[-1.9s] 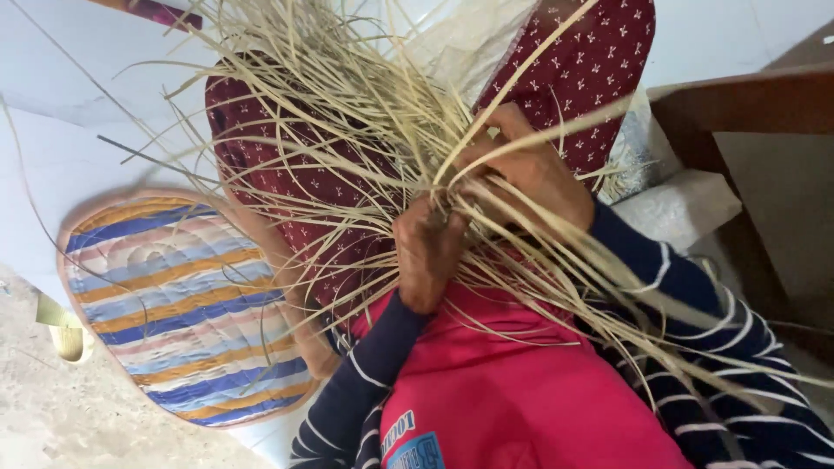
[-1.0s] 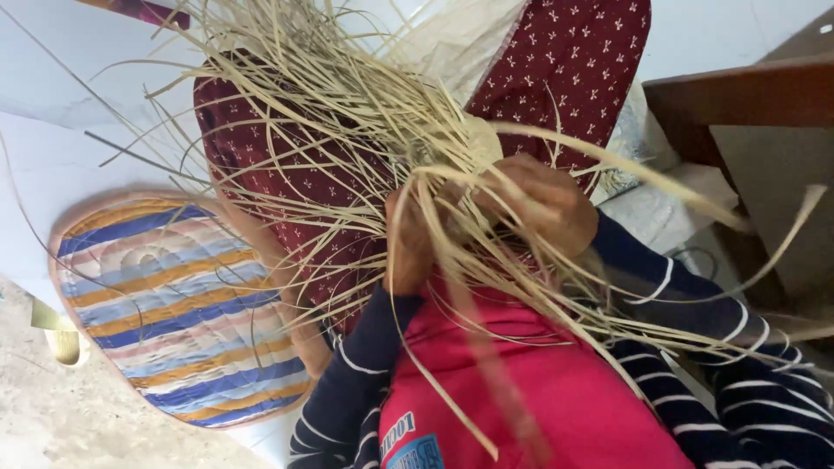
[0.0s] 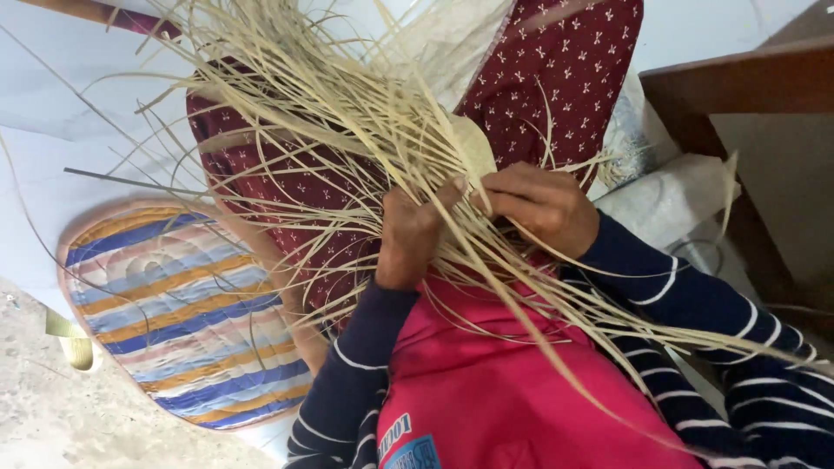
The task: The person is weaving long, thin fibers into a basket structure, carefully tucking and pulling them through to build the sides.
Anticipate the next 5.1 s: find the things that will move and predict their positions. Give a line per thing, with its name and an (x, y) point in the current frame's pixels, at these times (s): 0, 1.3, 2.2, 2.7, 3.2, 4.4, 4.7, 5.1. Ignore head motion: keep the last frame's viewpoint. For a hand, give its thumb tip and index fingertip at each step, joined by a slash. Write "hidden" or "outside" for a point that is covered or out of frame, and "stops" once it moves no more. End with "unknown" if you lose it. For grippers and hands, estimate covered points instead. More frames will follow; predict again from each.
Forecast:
partly woven straw basket with long loose fibers: (447, 169) (447, 171) (447, 175) (444, 173) (450, 166) (454, 170) (455, 172) (465, 166)
left hand: (458, 188)/(452, 202) (458, 171)/(450, 180) (467, 178)/(448, 180) (474, 170)/(451, 154) (465, 180)/(453, 169) (479, 168)/(445, 176) (477, 169)/(439, 193) (474, 151)/(440, 173)
right hand: (489, 217)/(482, 200) (484, 169)/(482, 171) (530, 191)/(508, 192) (480, 176)/(457, 159) (506, 171)/(499, 163) (477, 162)/(472, 164) (470, 155)/(474, 156) (453, 307)/(420, 302)

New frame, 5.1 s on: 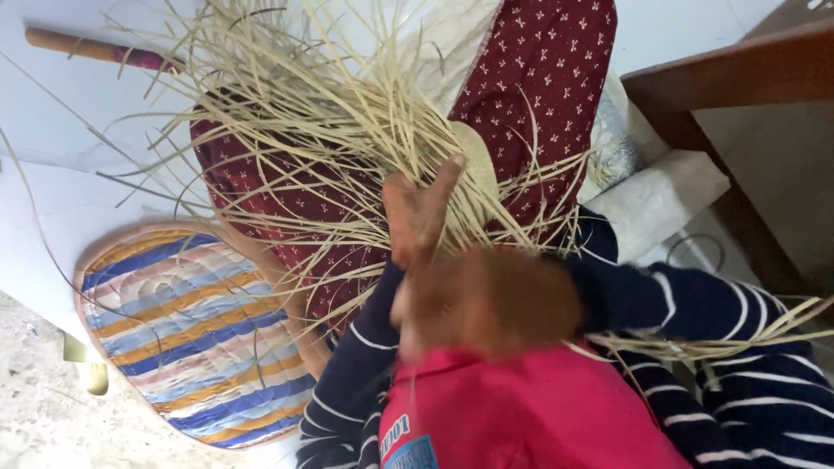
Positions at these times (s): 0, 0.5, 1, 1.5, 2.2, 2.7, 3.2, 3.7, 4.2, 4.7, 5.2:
partly woven straw basket with long loose fibers: (450, 177) (444, 174) (435, 174) (438, 170) (431, 174) (429, 178) stops
left hand: (460, 163)/(430, 186) (429, 138)/(448, 152) (439, 240)/(439, 238) (424, 210)/(424, 214) (409, 205)/(408, 209) (418, 217)/(424, 219) (407, 215)/(414, 219) (413, 212)/(416, 207) (414, 222)/(411, 227) (413, 217)/(417, 225) (414, 220)/(421, 225)
right hand: (440, 311)/(407, 307) (440, 219)/(469, 189) (437, 215)/(450, 149) (443, 212)/(450, 154) (509, 213)/(496, 234) (429, 208)/(416, 203) (410, 202)/(413, 206) (418, 215)/(417, 215) (421, 216)/(420, 213) (404, 198)/(409, 202) (432, 230)/(423, 220)

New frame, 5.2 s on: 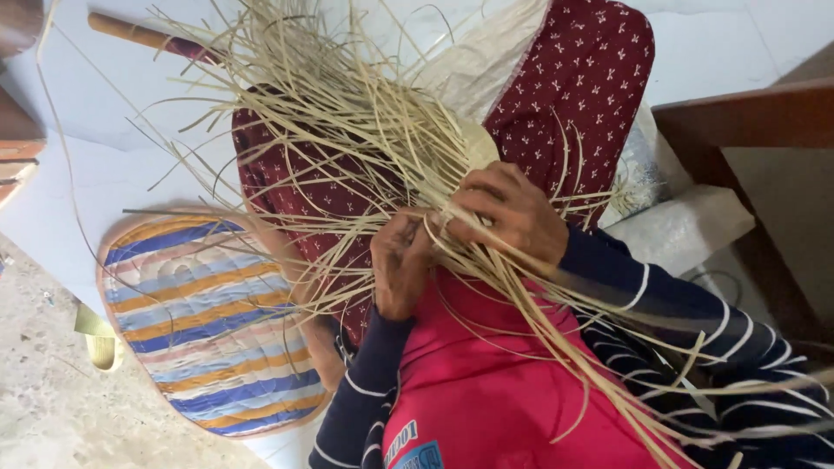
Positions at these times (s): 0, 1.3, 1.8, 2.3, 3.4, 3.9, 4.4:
left hand: (434, 220)/(441, 225) (436, 213)/(442, 215) (437, 218)/(439, 214) (441, 218)/(439, 211) (441, 214)/(442, 213) (454, 216)/(451, 219) (451, 207)/(452, 213)
right hand: (453, 231)/(444, 220) (452, 223)/(442, 197) (446, 217)/(432, 205) (448, 217)/(440, 213) (443, 223)/(448, 216) (440, 209)/(441, 191) (455, 217)/(455, 212)

